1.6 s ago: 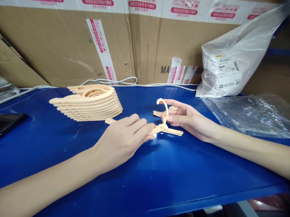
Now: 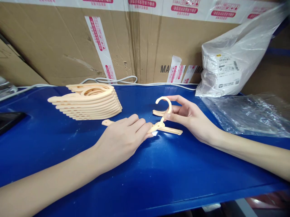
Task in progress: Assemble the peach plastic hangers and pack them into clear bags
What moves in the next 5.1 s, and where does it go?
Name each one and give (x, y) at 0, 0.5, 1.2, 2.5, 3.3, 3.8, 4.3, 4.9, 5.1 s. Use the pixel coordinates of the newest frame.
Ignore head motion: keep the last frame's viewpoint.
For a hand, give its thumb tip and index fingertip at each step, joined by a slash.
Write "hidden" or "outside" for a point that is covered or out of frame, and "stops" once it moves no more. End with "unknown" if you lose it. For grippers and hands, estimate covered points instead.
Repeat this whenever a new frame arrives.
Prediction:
peach plastic hanger body with hook: (157, 124) (156, 124) (135, 121) (142, 126) (147, 126) (142, 125) (146, 134) (180, 116) (179, 115)
peach plastic hanger arm: (171, 130) (171, 130) (155, 128) (158, 132) (164, 133) (168, 122) (161, 115) (171, 99) (172, 99)
small peach hanger end clip: (160, 113) (160, 113) (160, 113) (160, 113) (160, 113) (160, 113) (160, 113) (171, 113) (170, 111)
left hand: (154, 133)/(149, 126) (152, 134)/(149, 126) (146, 121)/(141, 126) (149, 126)/(147, 130) (152, 130)/(147, 140) (147, 124)/(137, 138) (154, 144)/(141, 145) (171, 130)/(172, 121) (172, 133)/(172, 113)
right hand: (163, 114)/(162, 100) (162, 117)/(161, 102) (160, 125)/(157, 127) (158, 137)/(155, 127) (158, 139)/(161, 134) (164, 132)/(158, 127) (165, 131)/(154, 126) (179, 107)/(174, 109) (180, 104)/(176, 107)

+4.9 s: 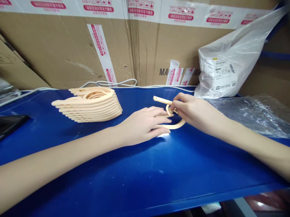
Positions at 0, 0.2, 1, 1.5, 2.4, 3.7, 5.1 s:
peach plastic hanger body with hook: (177, 118) (176, 117) (163, 117) (169, 113) (171, 114) (172, 115) (168, 117)
peach plastic hanger arm: (169, 102) (169, 101) (161, 108) (164, 103) (165, 104) (167, 105) (164, 107)
small peach hanger end clip: (168, 115) (167, 113) (137, 126) (138, 121) (141, 130) (144, 134) (140, 134)
left hand: (168, 131)/(170, 123) (170, 134)/(170, 115) (136, 131)/(136, 124) (138, 120)/(136, 127) (144, 130)/(144, 134) (148, 135)/(140, 140) (150, 139)/(138, 138)
right hand: (176, 109)/(172, 111) (177, 107)/(174, 109) (161, 128)/(162, 128) (158, 130)/(157, 129) (157, 132)/(159, 131) (159, 134)/(155, 129) (156, 136)/(152, 131)

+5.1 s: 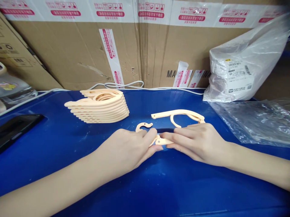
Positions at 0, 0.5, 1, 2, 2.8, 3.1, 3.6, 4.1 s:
peach plastic hanger body with hook: (183, 122) (183, 121) (181, 123) (183, 123) (178, 125) (176, 127) (175, 126) (173, 127)
peach plastic hanger arm: (178, 112) (177, 111) (176, 114) (178, 114) (174, 114) (171, 118) (169, 109) (174, 106)
small peach hanger end clip: (153, 141) (154, 139) (155, 138) (152, 142) (149, 153) (148, 151) (147, 146) (133, 114)
left hand: (163, 147)/(149, 144) (160, 142)/(148, 139) (158, 140)/(148, 136) (159, 139)/(148, 144) (161, 142)/(150, 160) (156, 138)/(149, 151) (152, 147)/(144, 151) (148, 135)/(149, 136)
right hand: (170, 144)/(164, 137) (170, 141)/(163, 136) (169, 140)/(161, 135) (172, 141)/(161, 135) (171, 148)/(163, 134) (181, 116)/(180, 118) (178, 116)/(171, 117) (177, 117)/(171, 114)

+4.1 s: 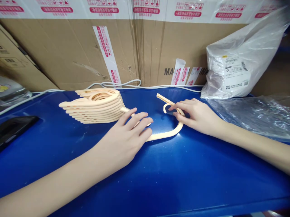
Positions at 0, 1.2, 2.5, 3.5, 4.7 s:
peach plastic hanger body with hook: (170, 125) (171, 127) (166, 132) (148, 134) (145, 137)
peach plastic hanger arm: (171, 104) (169, 107) (164, 120) (158, 128) (158, 137)
small peach hanger end clip: (129, 113) (168, 129) (154, 127) (141, 117) (148, 121)
small peach hanger end clip: (141, 124) (141, 124) hidden hidden (171, 127)
left hand: (145, 134)/(146, 135) (156, 147)/(165, 144) (146, 131)/(148, 132) (149, 129)/(136, 117) (149, 132)/(148, 117)
right hand: (174, 115)/(169, 112) (173, 117)/(169, 117) (171, 135)/(168, 133) (168, 130)/(162, 130) (181, 112)/(179, 119)

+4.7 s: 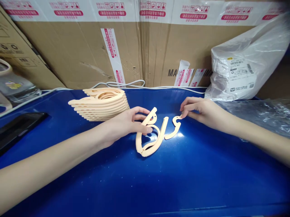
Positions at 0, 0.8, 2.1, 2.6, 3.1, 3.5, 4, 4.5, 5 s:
peach plastic hanger body with hook: (150, 134) (147, 130) (142, 131) (140, 132) (140, 131) (140, 130) (141, 130) (146, 133) (142, 123)
peach plastic hanger arm: (161, 136) (156, 138) (152, 139) (149, 144) (150, 143) (149, 141) (151, 142) (160, 141) (161, 133)
small peach hanger end clip: (152, 119) (152, 116) (148, 115) (147, 115) (147, 113) (147, 112) (148, 112) (148, 113) (148, 115)
small peach hanger end clip: (174, 127) (173, 133) (173, 114) (173, 113) (174, 119) (178, 122) (177, 125) (176, 125) (175, 127)
left hand: (154, 130)/(152, 116) (140, 120)/(149, 119) (139, 117)/(146, 116) (138, 116)/(140, 120) (140, 116)/(151, 110) (142, 117)/(145, 117) (140, 119)/(148, 118) (159, 136)/(161, 122) (162, 137)/(157, 139)
right hand: (184, 112)/(182, 119) (176, 128)/(166, 123) (177, 134)/(168, 131) (176, 129)/(170, 122) (179, 122)/(178, 123) (180, 127)/(180, 127) (181, 128)/(182, 132) (177, 127)/(175, 132) (174, 129)/(179, 136)

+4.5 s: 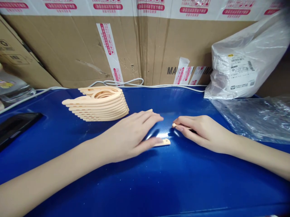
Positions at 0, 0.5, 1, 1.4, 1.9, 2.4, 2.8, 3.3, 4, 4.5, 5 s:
peach plastic hanger body with hook: (145, 134) (141, 124) (143, 124) (150, 137) (154, 130) (156, 130) (157, 129) (158, 130) (158, 130) stops
peach plastic hanger arm: (159, 143) (161, 134) (162, 131) (157, 141) (162, 132) (162, 131) (164, 131) (165, 131) (164, 133) stops
small peach hanger end clip: (177, 126) (175, 128) (180, 129) (177, 120) (175, 124) (179, 126) (181, 128) (181, 129) (177, 131) (177, 132) hidden
left hand: (159, 137)/(161, 122) (162, 138)/(157, 140) (162, 133)/(163, 133) (165, 149)/(158, 141) (162, 137)/(158, 139) (163, 137)/(159, 138) (164, 137)/(163, 140) (163, 138)/(160, 142) stops
right hand: (177, 128)/(175, 132) (174, 130)/(180, 137) (177, 131)/(179, 138) (180, 123)/(176, 127) (177, 126)/(170, 130) (177, 130)/(176, 136) (175, 133)/(178, 136) (177, 133)/(182, 136) (175, 133)/(183, 134) (175, 134)/(182, 135) (174, 135)/(182, 134)

